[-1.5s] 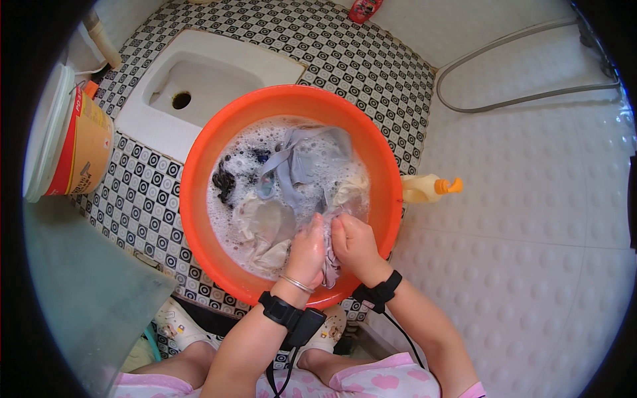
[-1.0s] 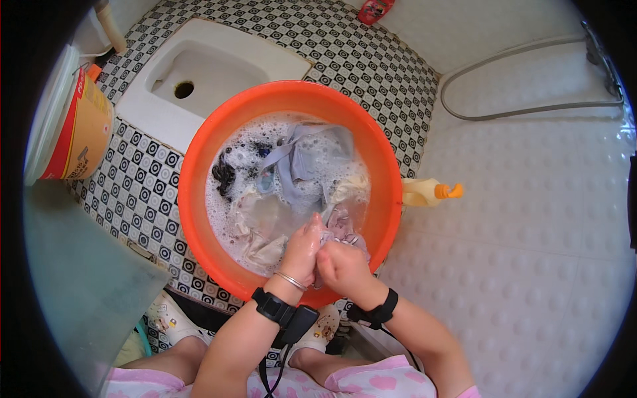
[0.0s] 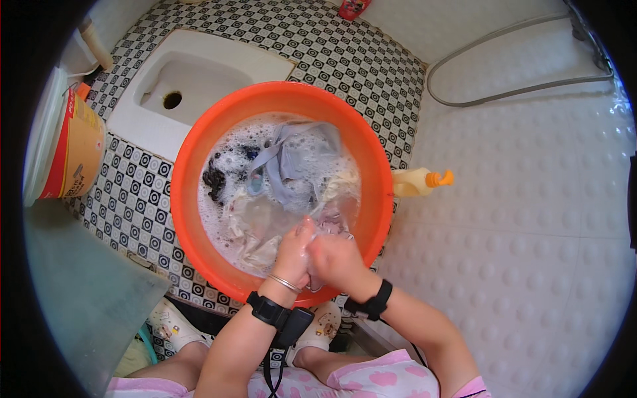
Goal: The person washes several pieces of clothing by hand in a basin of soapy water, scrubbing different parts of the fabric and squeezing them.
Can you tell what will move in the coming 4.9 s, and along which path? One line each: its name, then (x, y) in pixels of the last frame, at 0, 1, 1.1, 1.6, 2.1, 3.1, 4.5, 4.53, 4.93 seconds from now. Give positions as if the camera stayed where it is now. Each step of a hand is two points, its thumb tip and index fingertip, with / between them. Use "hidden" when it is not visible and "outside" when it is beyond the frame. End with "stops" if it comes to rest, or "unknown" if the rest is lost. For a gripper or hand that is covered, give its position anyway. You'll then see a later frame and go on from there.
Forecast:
pink checked garment: (331, 227) (327, 224) (318, 233) (311, 220) (307, 211) (290, 224) (299, 232) (294, 232) (294, 247)
left hand: (309, 214)/(321, 221) (308, 204)/(315, 205) (305, 206)/(313, 211) (273, 188)/(288, 192) (299, 228)/(293, 219) (277, 212)/(275, 206) (279, 209)/(288, 213) (274, 209)/(277, 210) (283, 236)/(281, 232)
right hand: (312, 241)/(317, 246) (324, 236)/(321, 216) (302, 253)/(306, 243) (340, 222)/(346, 214) (366, 214)/(366, 198) (302, 210)/(302, 199) (305, 203)/(313, 201) (308, 202)/(315, 197) (313, 222)/(304, 211)

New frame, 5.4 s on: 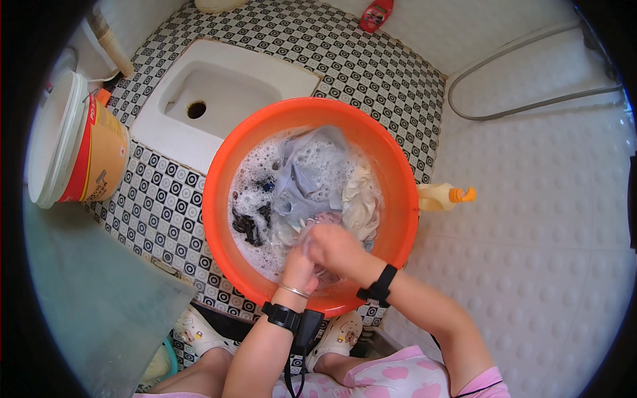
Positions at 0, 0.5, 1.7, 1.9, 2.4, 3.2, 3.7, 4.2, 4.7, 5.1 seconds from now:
pink checked garment: (318, 234) (318, 232) (324, 209) (320, 218) (305, 230) (403, 201) (360, 198) (301, 227) (321, 204) (419, 164)
left hand: (307, 229)/(320, 226) (298, 220)/(293, 222) (287, 217)/(282, 211) (292, 248)/(282, 244) (304, 268)/(284, 259) (372, 233)/(339, 188) (295, 213)/(299, 193) (314, 256)/(311, 225) (311, 216)/(302, 195) (368, 214)/(364, 180)
right hand: (313, 242)/(315, 233) (348, 227)/(344, 212) (390, 230)/(397, 221) (359, 266)/(358, 254) (319, 215)/(322, 202) (455, 184)/(445, 172) (423, 178)/(420, 173) (323, 254)/(312, 228) (355, 197)/(346, 182) (483, 177)/(482, 137)

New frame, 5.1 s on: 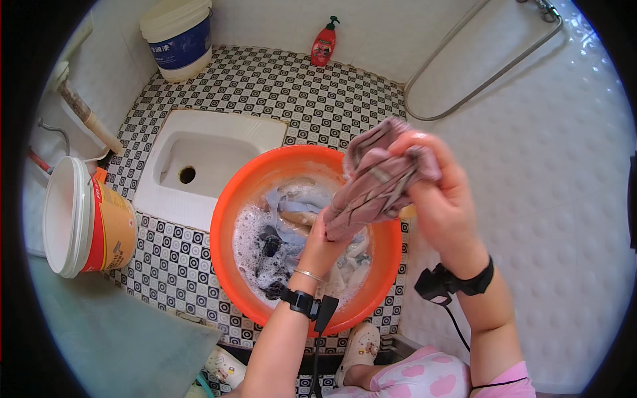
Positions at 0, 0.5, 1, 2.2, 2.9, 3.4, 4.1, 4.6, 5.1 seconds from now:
pink checked garment: (378, 179) (323, 254) (308, 265) (317, 238) (274, 230) stops
cream garment with blue trim: (350, 261) (350, 261) (350, 261) (350, 261) (332, 270) (320, 259) (307, 273) (316, 266) (335, 275)
light blue bra: (291, 217) (291, 217) (291, 217) (291, 217) (291, 217) (291, 217) (333, 218) (325, 203) (335, 210)
small cream cloth: (347, 208) (347, 208) (347, 208) (347, 208) (347, 208) (347, 208) (337, 206) (328, 204) (332, 225)
left hand: (355, 231)/(345, 203) (294, 259)/(291, 246) (289, 249)/(296, 249) (287, 261)/(280, 250) (310, 253)/(298, 251) (300, 247)/(322, 247) (304, 266)/(303, 270) (338, 279)/(335, 280) (303, 262)/(299, 263)
right hand: (416, 176)/(399, 147) (368, 232)/(373, 227) (317, 268)/(316, 251) (339, 228)/(333, 214) (345, 257)/(351, 241) (321, 281)/(314, 267) (328, 259)/(323, 246) (339, 211)/(338, 191) (353, 259)/(354, 246)

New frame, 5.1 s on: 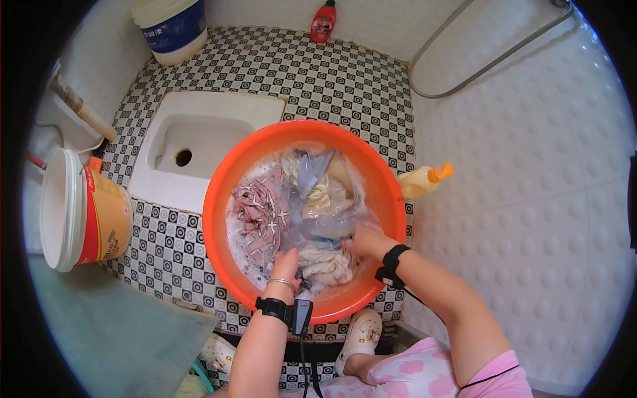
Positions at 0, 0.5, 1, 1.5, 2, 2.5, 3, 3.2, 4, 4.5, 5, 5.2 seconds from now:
cream garment with blue trim: (324, 262) (297, 251) (329, 255) (320, 260) (326, 252) (320, 257) (338, 247) (328, 250) (306, 257) (326, 233) (333, 235) (301, 241)
left hand: (292, 247)/(287, 249) (289, 239)/(310, 242) (313, 251)/(301, 254) (304, 248)/(313, 254) (311, 236)/(319, 234) (312, 255)/(293, 241) (327, 242)/(325, 225) (303, 242)/(297, 231) (299, 269)/(287, 259) (254, 216)/(257, 215) (313, 219)/(317, 215) (354, 238)/(358, 229)
right hand: (344, 244)/(345, 229) (303, 273)/(308, 265) (352, 242)/(349, 221) (337, 256)/(338, 246) (342, 257)/(338, 250) (336, 285)/(334, 280) (372, 250)/(375, 244) (370, 268)/(362, 254) (357, 256)/(354, 254) (442, 187)/(445, 194) (352, 247)/(356, 232) (345, 254)/(340, 237)

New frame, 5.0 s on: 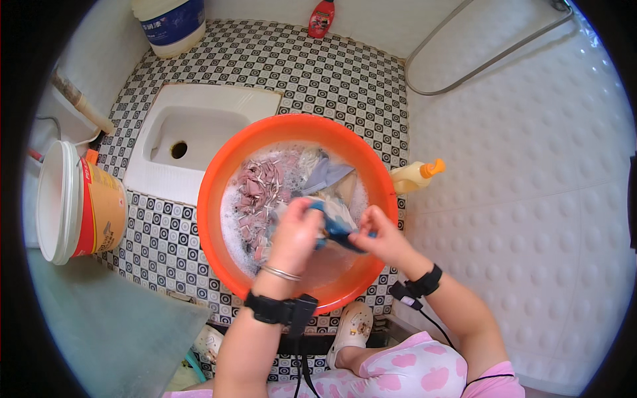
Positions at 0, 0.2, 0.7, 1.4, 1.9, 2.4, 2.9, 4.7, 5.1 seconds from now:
pink checked garment: (263, 195) (263, 195) (263, 195) (275, 169) (276, 170) (282, 213) (268, 194) (281, 176) (287, 196)
cream garment with blue trim: (332, 225) (302, 231) (420, 199) (315, 204) (295, 210) (304, 240) (297, 209) (298, 209) (298, 237)
light blue bra: (329, 179) (329, 179) (329, 179) (329, 179) (329, 179) (329, 179) hidden (319, 227) (349, 222)
black cloth: (270, 263) (270, 263) (270, 263) (270, 263) (270, 263) (270, 263) (270, 263) (269, 187) (258, 212)
left hand: (314, 210)/(318, 205) (353, 229)/(357, 221) (371, 246)/(359, 214) (282, 184)/(256, 158) (280, 193)/(274, 191) (292, 269)/(287, 260) (270, 191)/(249, 177) (275, 169)/(271, 160) (273, 199)/(274, 188)
right hand: (350, 238)/(355, 223) (343, 245)/(340, 228) (492, 148)/(476, 131) (348, 174)/(356, 168) (301, 212)/(299, 193) (317, 248)/(306, 238) (297, 179)/(304, 177) (321, 187)/(334, 172) (292, 224)/(292, 208)

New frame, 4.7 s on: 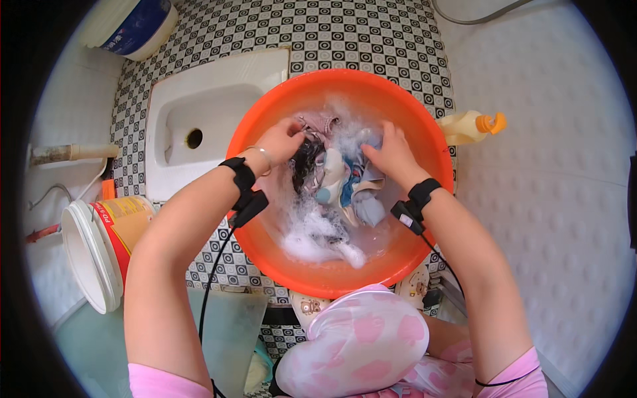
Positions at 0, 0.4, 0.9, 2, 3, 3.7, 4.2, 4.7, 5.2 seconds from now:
pink checked garment: (315, 144) (325, 166) (322, 201) (323, 180) (307, 163) (334, 215) (302, 171) (336, 219) (325, 233)
cream garment with blue trim: (341, 177) (344, 210) (348, 211) (355, 198) (346, 172) (363, 190) (359, 162) (336, 133) (331, 137)
light blue bra: (367, 194) (401, 186) (386, 173) (343, 239) (333, 213) (331, 210) (329, 208) (329, 208) (349, 193)
black cloth: (304, 162) (296, 193) (288, 195) (313, 222) (287, 198) (289, 174) (289, 212) (295, 200) (321, 198)
left hand: (306, 138)/(299, 127) (311, 173)/(310, 158) (276, 201)/(294, 193) (322, 194)/(311, 193) (328, 153)/(325, 152) (318, 234)/(331, 189) (310, 148)/(301, 146) (341, 226)/(340, 193) (332, 215)/(315, 190)
right hand: (363, 148)/(375, 127) (337, 197)/(334, 178) (368, 224)/(359, 208) (376, 199)/(371, 184) (355, 166)/(356, 159) (363, 229)/(349, 206) (376, 144)/(375, 133) (346, 137)/(340, 107) (347, 211)/(353, 186)

